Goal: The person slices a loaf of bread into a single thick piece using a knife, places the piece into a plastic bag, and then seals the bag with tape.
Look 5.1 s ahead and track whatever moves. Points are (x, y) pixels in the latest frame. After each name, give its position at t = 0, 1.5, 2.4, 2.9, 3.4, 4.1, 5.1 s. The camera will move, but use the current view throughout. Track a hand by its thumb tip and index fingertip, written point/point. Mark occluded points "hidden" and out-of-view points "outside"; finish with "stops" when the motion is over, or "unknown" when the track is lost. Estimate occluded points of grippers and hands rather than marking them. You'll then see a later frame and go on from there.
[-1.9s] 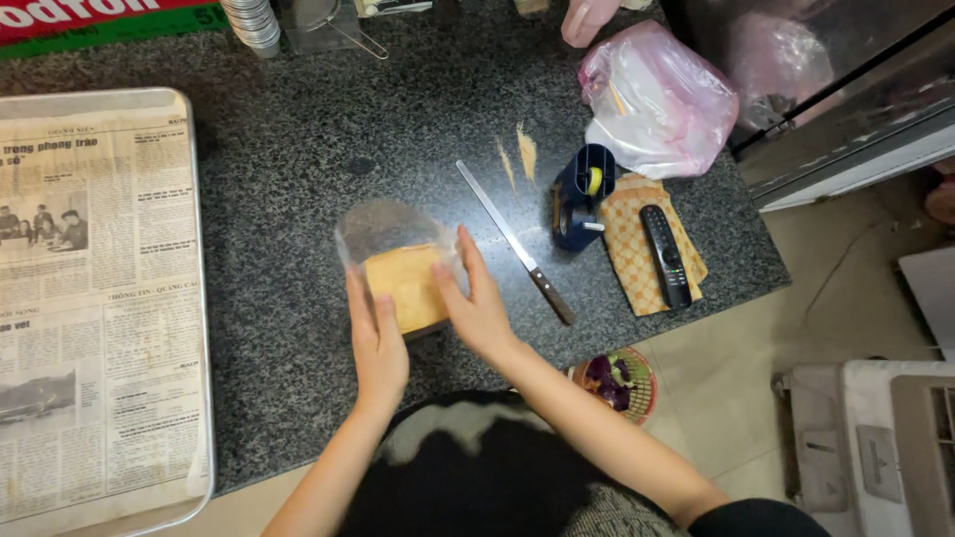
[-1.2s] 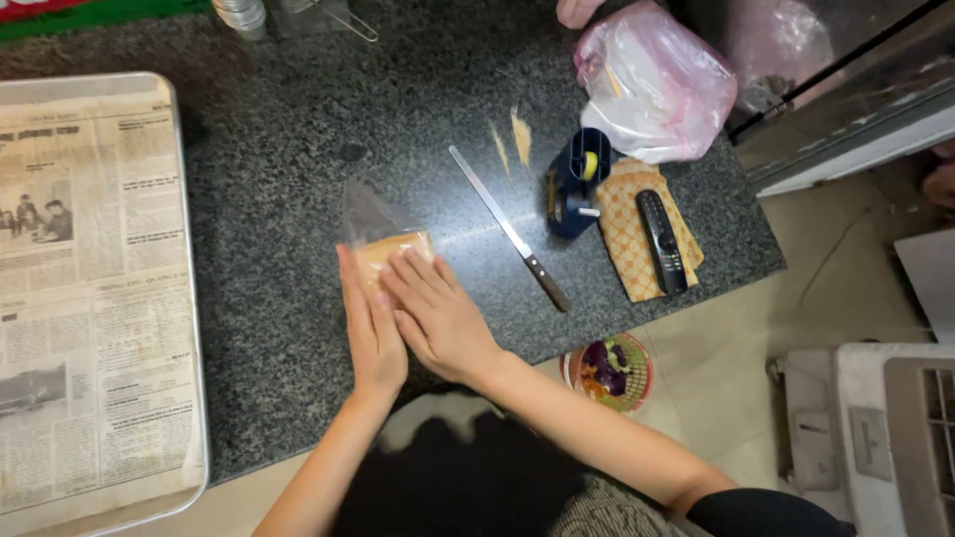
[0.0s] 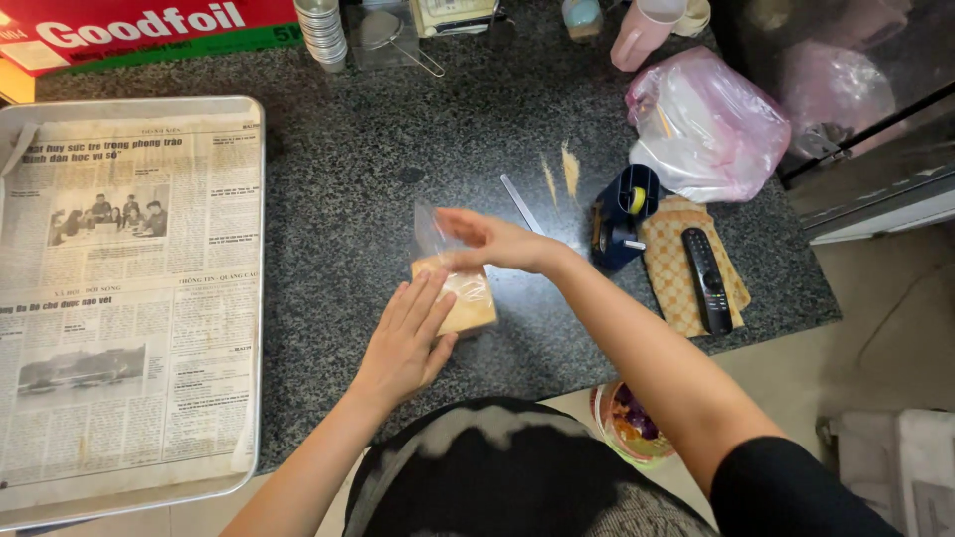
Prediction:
left hand: (454, 337)/(453, 291) (424, 296)/(400, 262) (444, 339)/(451, 295) (445, 334)/(460, 293) (449, 332)/(462, 283) (448, 337)/(463, 283) (454, 333)/(453, 286)
right hand: (450, 262)/(437, 213) (464, 316)/(452, 290) (478, 288)/(493, 237) (436, 261)/(436, 252) (446, 256)/(438, 203) (454, 267)/(443, 255) (522, 305)/(518, 295)

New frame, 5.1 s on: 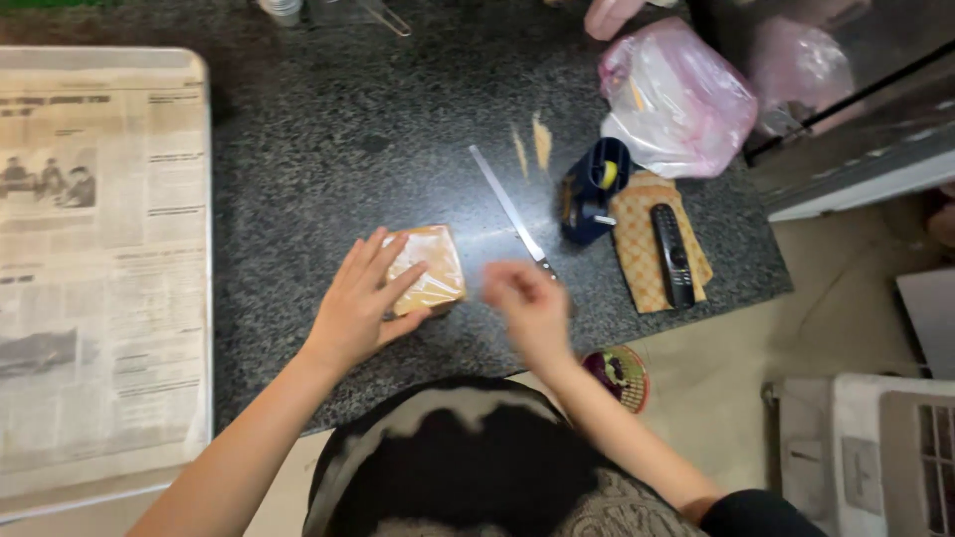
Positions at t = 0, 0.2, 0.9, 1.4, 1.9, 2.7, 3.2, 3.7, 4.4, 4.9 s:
bread loaf in clear plastic bag: (424, 268) (424, 268) (425, 267) (425, 266) (423, 266) (438, 254) (467, 221) stops
left hand: (424, 314)/(423, 265) (425, 312)/(422, 263) (424, 310)/(421, 260) (425, 310)/(421, 258) (424, 316)/(421, 261) (435, 288)/(434, 239) (464, 265)/(463, 216) stops
right hand: (496, 284)/(491, 273) (633, 235)/(599, 278) (639, 229)/(607, 267) (618, 230)/(593, 256) (628, 230)/(613, 230) (606, 198)/(599, 201) (603, 239)/(598, 244) (609, 230)/(590, 244) (610, 221)/(601, 228) (609, 234)/(601, 232)

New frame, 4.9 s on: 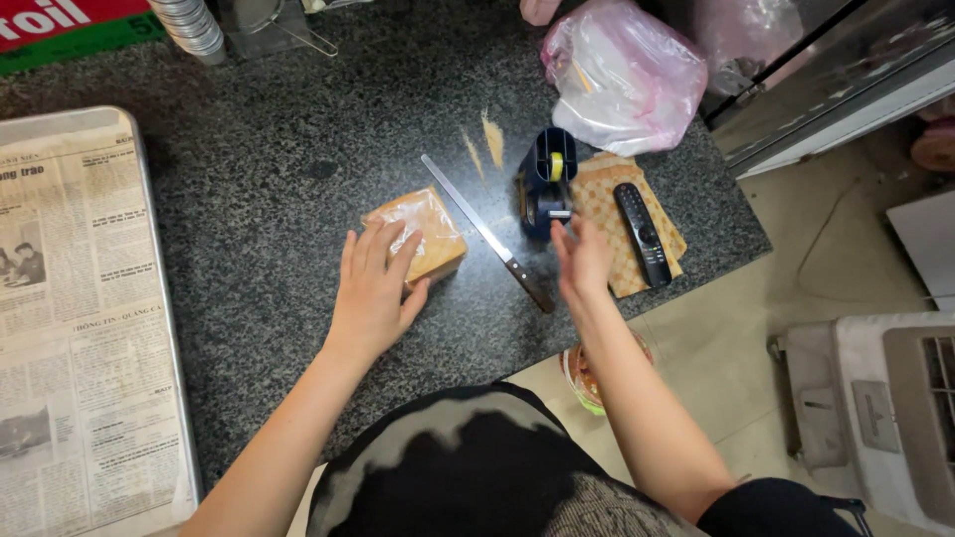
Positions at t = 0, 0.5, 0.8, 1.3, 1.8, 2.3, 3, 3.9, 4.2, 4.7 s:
left hand: (423, 284)/(416, 234) (423, 283)/(416, 233) (424, 284)/(417, 234) (425, 285)/(417, 234) (423, 284)/(415, 234) (424, 284)/(415, 234) (420, 278)/(395, 226) (428, 273)/(410, 219) stops
right hand: (582, 220)/(575, 218) (561, 243)/(551, 244) (583, 225)/(566, 230) (564, 221)/(555, 226) (563, 219)/(550, 230) (533, 253)/(524, 255) (476, 259)/(499, 216) (487, 232)/(490, 227) (501, 235)/(503, 226) (475, 241)/(483, 226)

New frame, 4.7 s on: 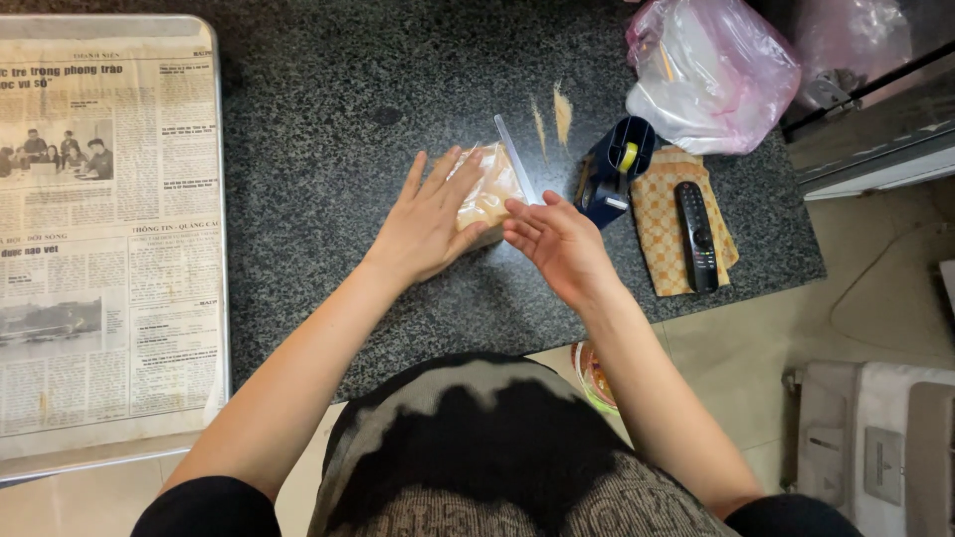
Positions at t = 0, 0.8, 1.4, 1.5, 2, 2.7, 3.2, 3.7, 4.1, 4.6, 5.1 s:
bread loaf in clear plastic bag: (480, 189) (478, 191) (478, 189) (479, 190) (479, 188) (472, 189) (479, 190) (485, 210) (466, 235) (442, 261) (447, 260)
left hand: (484, 225)/(479, 166) (489, 234)/(486, 186) (482, 239)/(482, 192) (481, 242)/(485, 194) (484, 267)/(507, 217) (462, 255)/(509, 223) (499, 241)/(504, 141) (496, 243)/(492, 113) (440, 302)/(377, 221) (442, 311)/(406, 252) (400, 281)/(398, 282)
right hand: (537, 204)/(544, 192) (497, 200)/(530, 185) (561, 207)/(536, 216) (563, 212)/(541, 218) (570, 226)/(554, 224) (569, 235)/(558, 232) (551, 249)/(543, 251) (533, 224)/(459, 240) (503, 229)/(526, 213) (462, 291)/(511, 240) (521, 228)/(513, 237)

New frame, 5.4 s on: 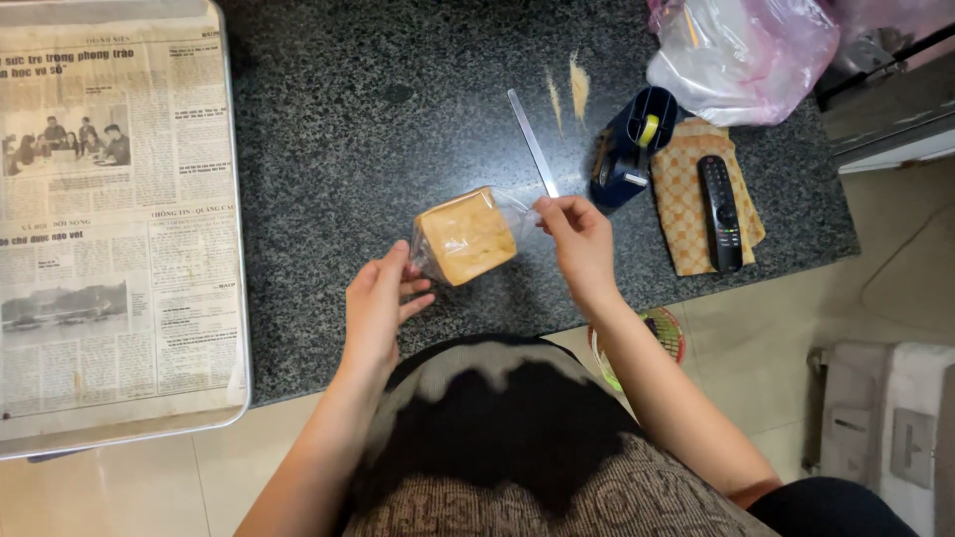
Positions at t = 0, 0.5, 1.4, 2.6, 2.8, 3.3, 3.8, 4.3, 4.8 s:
bread loaf in clear plastic bag: (467, 237) (471, 236) (454, 215) (442, 221) (441, 220) (437, 233) (431, 228) stops
left hand: (400, 251)/(412, 264) (410, 257)/(413, 257) (405, 154)/(405, 164) (466, 268)/(457, 257) (473, 276)/(460, 252) (443, 292)/(442, 279) (455, 309)/(449, 296) (448, 303)/(434, 285) (434, 284)/(419, 276)
right hand: (543, 203)/(539, 212) (553, 198)/(548, 196) (528, 264)/(531, 251) (492, 276)/(472, 237) (497, 276)/(475, 232) (490, 303)/(488, 289) (473, 306)/(468, 285) (473, 289)/(469, 272) (464, 276)/(470, 253)

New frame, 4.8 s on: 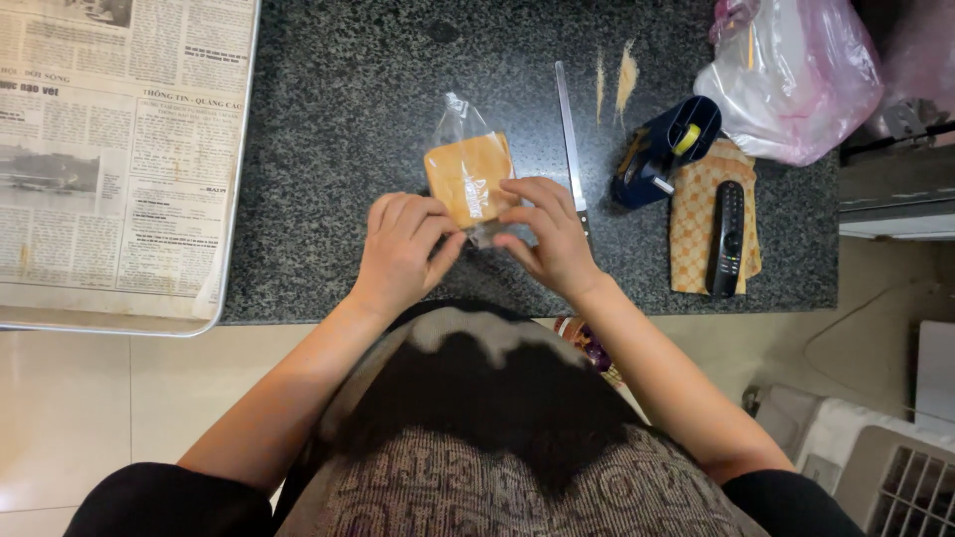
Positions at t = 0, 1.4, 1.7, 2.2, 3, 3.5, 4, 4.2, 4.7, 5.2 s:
left hand: (464, 240)/(452, 228) (466, 227)/(449, 219) (458, 219)/(445, 205) (473, 227)/(467, 198) (473, 209)/(454, 200) (468, 220)/(474, 190) (473, 219)/(475, 200) stops
right hand: (493, 240)/(507, 217) (488, 221)/(502, 213) (488, 206)/(506, 182) (493, 210)/(500, 182) (487, 197)/(497, 190) (498, 189)/(518, 160) (472, 149)/(476, 97) (464, 164)/(454, 155) (462, 154)/(445, 146) (481, 218)/(462, 184)

